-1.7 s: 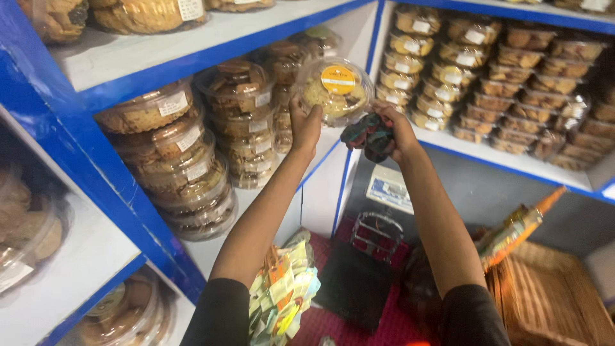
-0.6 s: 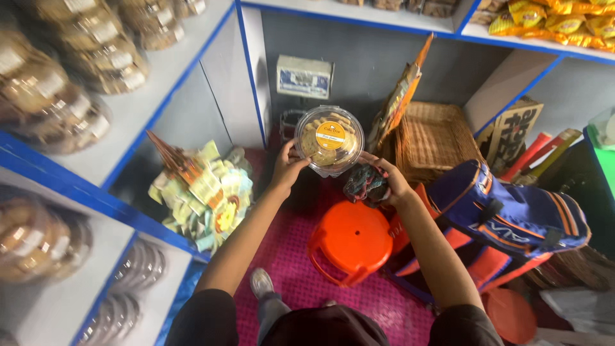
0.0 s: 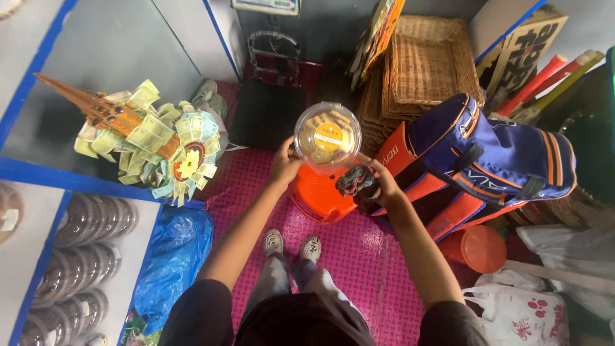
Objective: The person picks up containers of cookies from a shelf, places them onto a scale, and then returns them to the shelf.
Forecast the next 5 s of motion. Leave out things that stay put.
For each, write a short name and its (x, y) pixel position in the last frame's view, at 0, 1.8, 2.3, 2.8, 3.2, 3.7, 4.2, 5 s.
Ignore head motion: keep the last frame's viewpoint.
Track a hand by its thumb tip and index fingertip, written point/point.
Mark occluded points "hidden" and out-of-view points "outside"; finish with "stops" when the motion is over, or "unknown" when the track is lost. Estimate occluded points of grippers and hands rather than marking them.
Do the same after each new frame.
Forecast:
round clear cookie container with orange label: (328, 136) (329, 180) stops
dark multicolored cloth: (357, 182) hidden hidden hidden (221, 101) outside outside outside
left hand: (306, 159)/(294, 136) (277, 265)/(271, 259) (283, 242)/(287, 237) (239, 166)/(242, 161) (121, 28)/(124, 22) outside outside outside

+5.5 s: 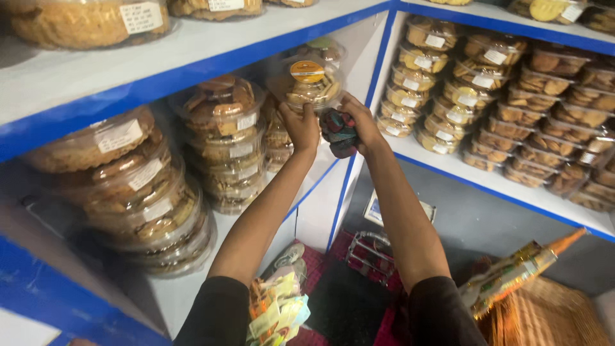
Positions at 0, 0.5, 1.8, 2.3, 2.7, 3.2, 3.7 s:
round clear cookie container with orange label: (307, 85) (329, 177) outside outside outside outside outside
dark multicolored cloth: (339, 132) (366, 230) outside outside outside outside outside
left hand: (307, 106)/(286, 96) (319, 192)/(297, 177) outside outside outside outside outside
right hand: (336, 107)/(335, 90) (364, 205)/(363, 189) outside outside outside outside outside

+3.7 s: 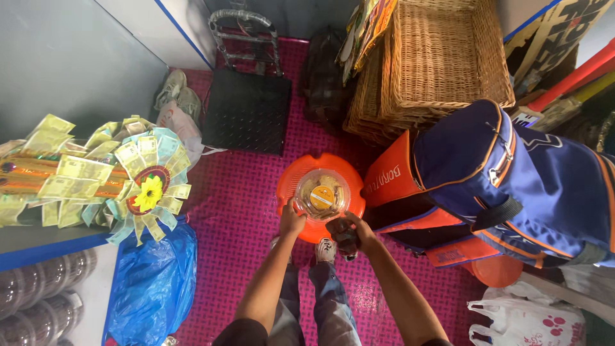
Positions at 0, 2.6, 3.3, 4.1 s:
round clear cookie container with orange label: (322, 194) (319, 207) stops
dark multicolored cloth: (343, 235) hidden outside outside
left hand: (308, 215)/(295, 197) (205, 259)/(204, 274) outside outside
right hand: (342, 214)/(339, 219) (256, 234)/(262, 237) outside outside

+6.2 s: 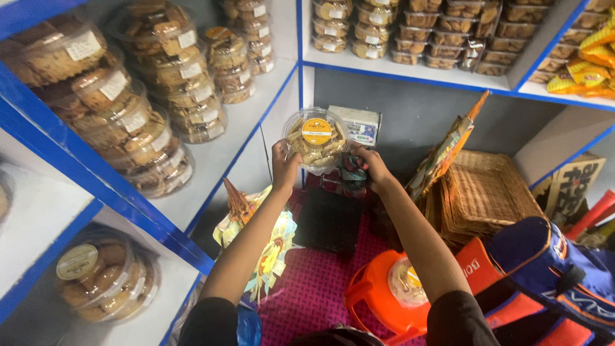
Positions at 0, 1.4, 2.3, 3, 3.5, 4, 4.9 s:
round clear cookie container with orange label: (316, 138) (429, 253) (417, 275) (412, 273) stops
dark multicolored cloth: (353, 171) (469, 293) (441, 322) (442, 345) outside (390, 291) (323, 190)
left hand: (300, 159)/(286, 141) (404, 275)/(390, 254) (398, 290)/(389, 271) (402, 306)/(390, 292) (405, 329)/outside (390, 283)/(390, 292) (323, 186)/(316, 177)
right hand: (347, 149)/(344, 150) (463, 271)/(454, 270) (437, 301)/(433, 299) (440, 322)/(437, 327) (429, 337)/(435, 345) (389, 271)/(382, 281) (323, 175)/(323, 181)

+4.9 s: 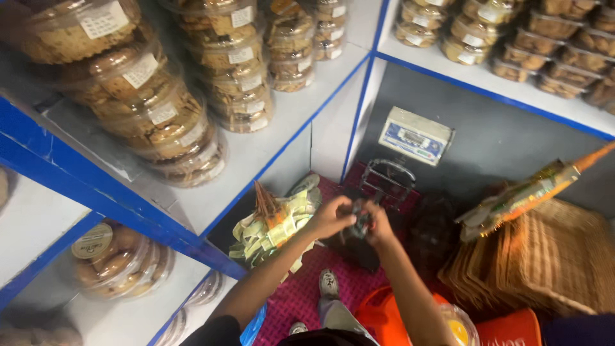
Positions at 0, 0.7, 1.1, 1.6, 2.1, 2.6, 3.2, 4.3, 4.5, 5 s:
round clear cookie container with orange label: (289, 29) (282, 24) (282, 25) (288, 26) (321, 41) (333, 112) (353, 174) (467, 286) (467, 295) (450, 322)
dark multicolored cloth: (357, 220) (326, 69) (315, 56) (320, 56) (351, 89) (363, 166) (386, 221) (504, 345) outside outside
left hand: (356, 220)/(351, 205) (291, 34)/(271, 40) (282, 32)/(279, 43) (282, 35)/(279, 40) (311, 57)/(291, 42) (315, 129)/(300, 110) (330, 186)/(321, 161) (437, 293)/(431, 262) (432, 303)/(429, 274) (421, 323)/(418, 300)
right hand: (361, 201)/(359, 206) (326, 46)/(322, 35) (313, 33)/(309, 28) (317, 31)/(312, 25) (357, 70)/(350, 51) (367, 145)/(364, 127) (391, 202)/(387, 182) (514, 329)/(496, 303) (506, 341)/(488, 316) outside

